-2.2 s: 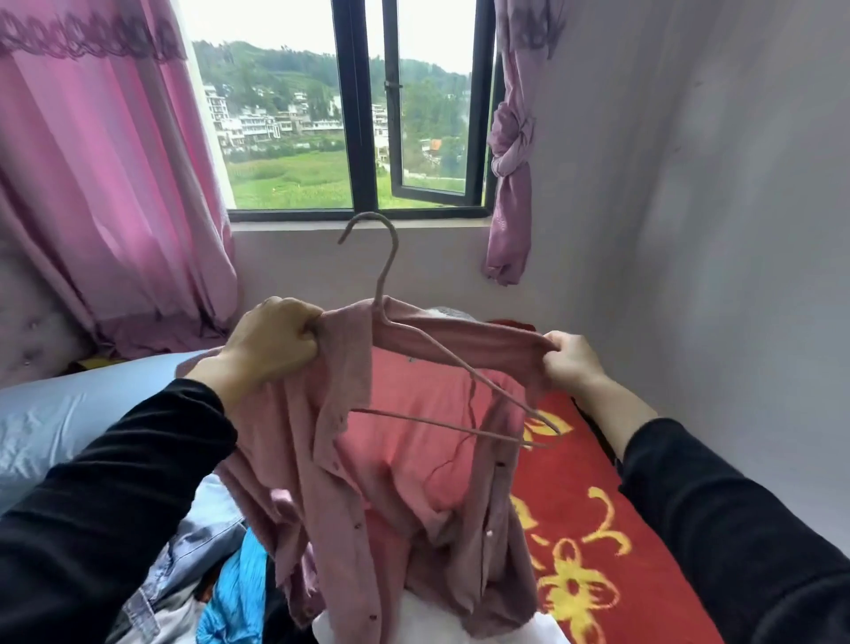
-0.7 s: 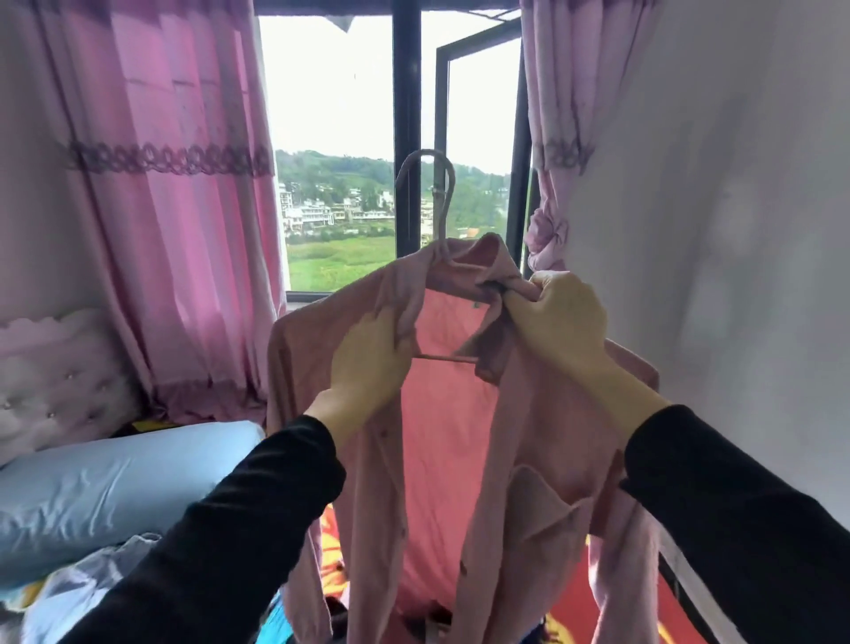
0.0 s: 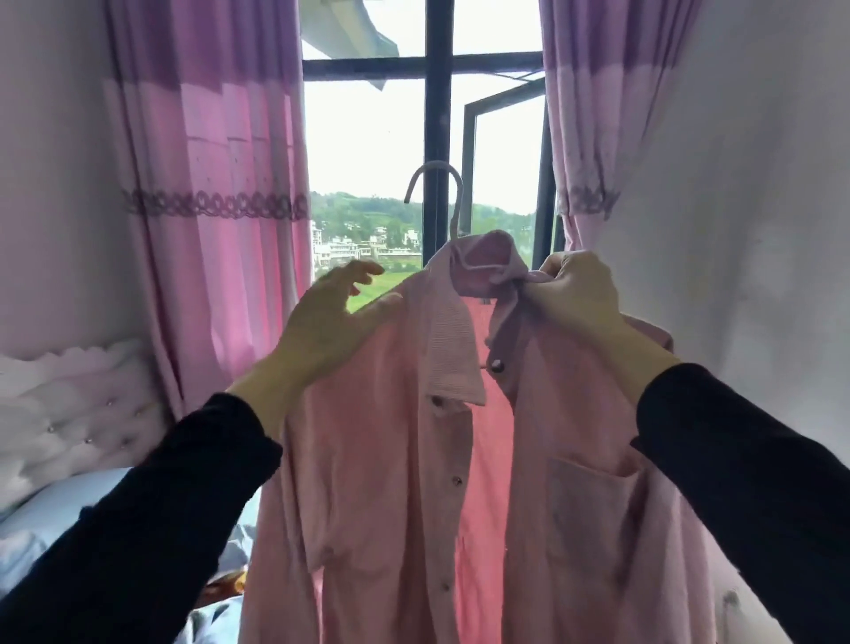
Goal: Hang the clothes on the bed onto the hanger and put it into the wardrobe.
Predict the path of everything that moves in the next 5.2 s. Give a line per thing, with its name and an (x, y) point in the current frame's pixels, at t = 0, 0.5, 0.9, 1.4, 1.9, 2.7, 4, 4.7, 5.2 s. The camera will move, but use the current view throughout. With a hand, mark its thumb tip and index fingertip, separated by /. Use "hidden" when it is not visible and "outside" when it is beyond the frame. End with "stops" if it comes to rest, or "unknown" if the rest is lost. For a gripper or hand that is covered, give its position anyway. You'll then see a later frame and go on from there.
pink button-up shirt: (465, 465) (379, 419) (219, 486) hidden hidden hidden hidden hidden hidden
pink wire hanger: (456, 232) (358, 187) (150, 135) hidden hidden hidden hidden hidden hidden
left hand: (399, 292)/(389, 281) (278, 243)/(283, 247) (13, 207)/(35, 193) unknown
right hand: (520, 272)/(535, 292) (434, 237)/(425, 255) (275, 226)/(266, 231) unknown

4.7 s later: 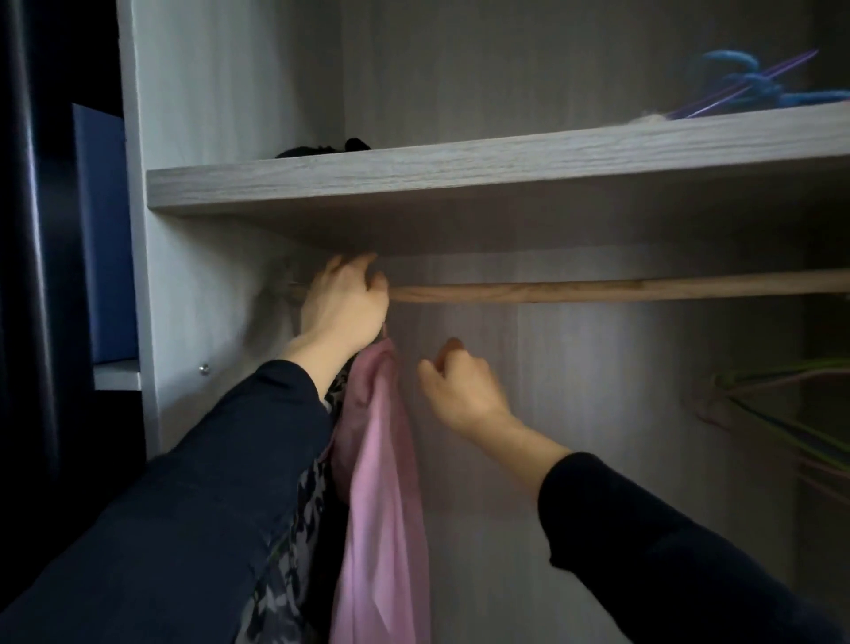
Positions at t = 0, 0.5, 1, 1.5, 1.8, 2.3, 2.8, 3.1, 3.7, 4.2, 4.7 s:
pink wire hanger: outside outside outside (835, 355) outside hidden hidden hidden hidden hidden hidden
left hand: (375, 270)/(369, 247) (643, 309)/(626, 274) (668, 324)/(642, 294) (666, 324)/(647, 283) (763, 407)/(729, 356) unknown
right hand: (424, 356)/(439, 367) (782, 399)/(809, 381) outside (833, 348)/outside outside unknown

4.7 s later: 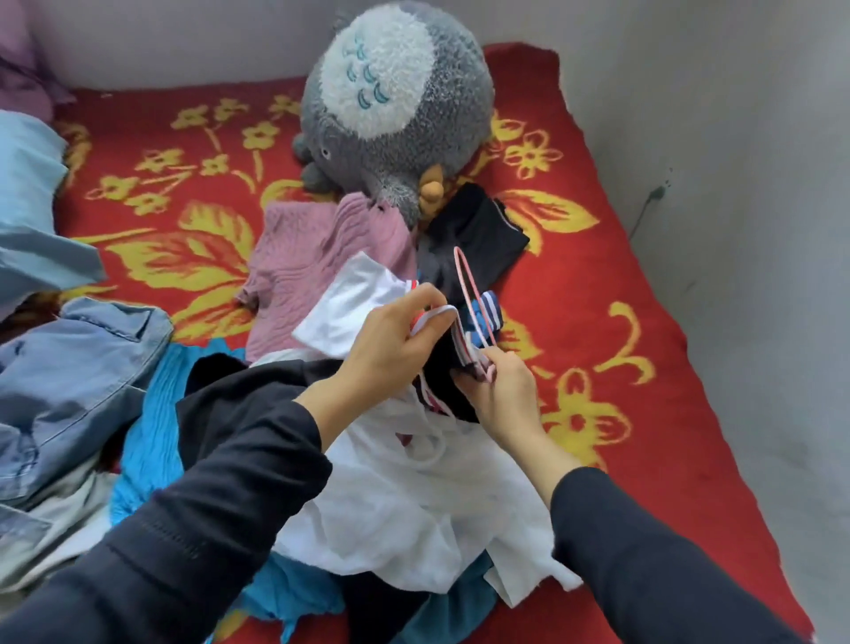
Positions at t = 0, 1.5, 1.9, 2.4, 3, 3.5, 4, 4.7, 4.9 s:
black number 23 jersey: (445, 312) (243, 269) (159, 345) (117, 401) (252, 338) (300, 318) (293, 349) outside outside

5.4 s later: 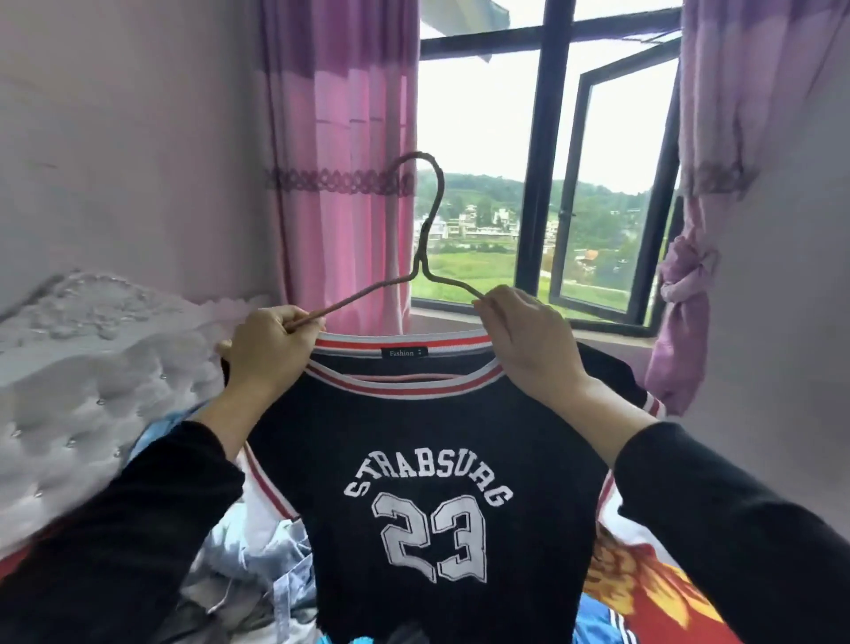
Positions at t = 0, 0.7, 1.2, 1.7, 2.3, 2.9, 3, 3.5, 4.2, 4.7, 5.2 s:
pink wire hanger: (420, 272) outside hidden hidden hidden hidden hidden hidden hidden hidden hidden
right hand: (481, 301)/(488, 314) outside unknown

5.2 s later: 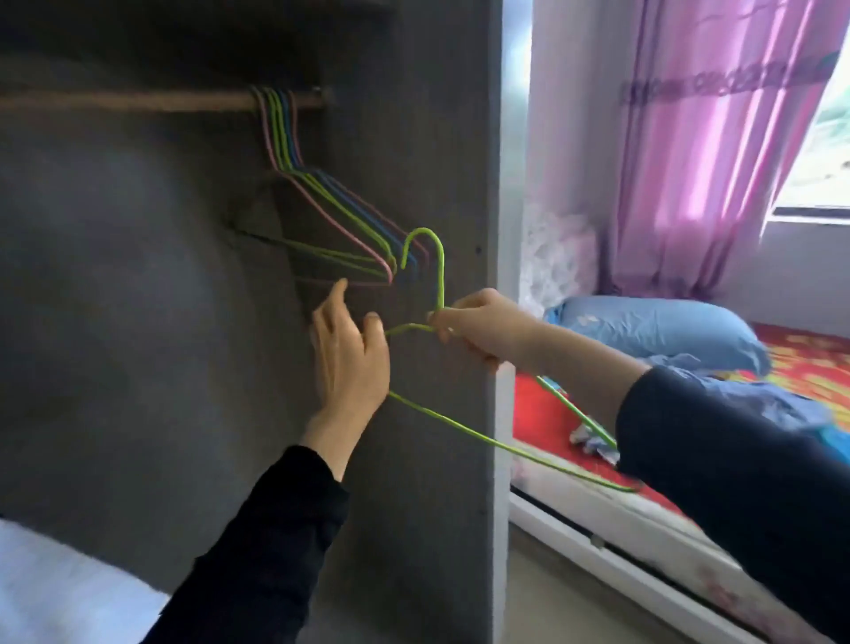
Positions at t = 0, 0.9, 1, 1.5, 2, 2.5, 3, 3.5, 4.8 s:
green wire hanger: (438, 325) outside outside outside outside outside outside outside outside
left hand: (369, 312)/(340, 279) outside outside outside outside outside outside outside outside
right hand: (424, 318)/(443, 338) outside outside outside outside outside outside outside outside

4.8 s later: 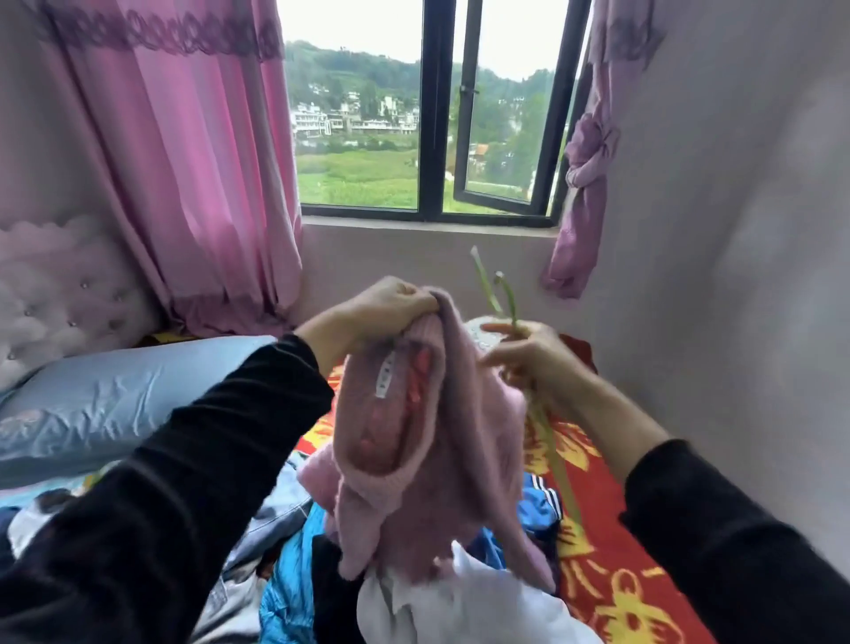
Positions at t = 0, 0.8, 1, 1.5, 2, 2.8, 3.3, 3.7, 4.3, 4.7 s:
green wire hanger: (518, 345) (499, 345) (498, 335) (555, 292) (571, 319) (576, 246) (521, 329) (497, 376) (521, 324) (526, 347)
pink cable-knit sweater: (432, 451) (430, 468) (435, 451) (445, 434) (448, 422) (420, 508) (427, 498) (430, 482) (442, 448) (457, 464)
left hand: (440, 299)/(439, 323) (465, 480)/(420, 479) (474, 459)/(423, 454) (351, 379)/(369, 377) (397, 250)/(395, 273) (426, 333)/(420, 354) (418, 322)/(414, 343) (367, 316)/(381, 315) (344, 281)/(349, 285) (359, 333)/(354, 348)
right hand: (476, 363)/(473, 333) (465, 312)/(466, 329) (470, 306)/(470, 326) (535, 264)/(532, 282) (546, 303)/(544, 328) (559, 212)/(535, 210) (506, 291)/(485, 317) (483, 358)/(488, 395) (522, 322)/(510, 335) (510, 361)/(514, 367)

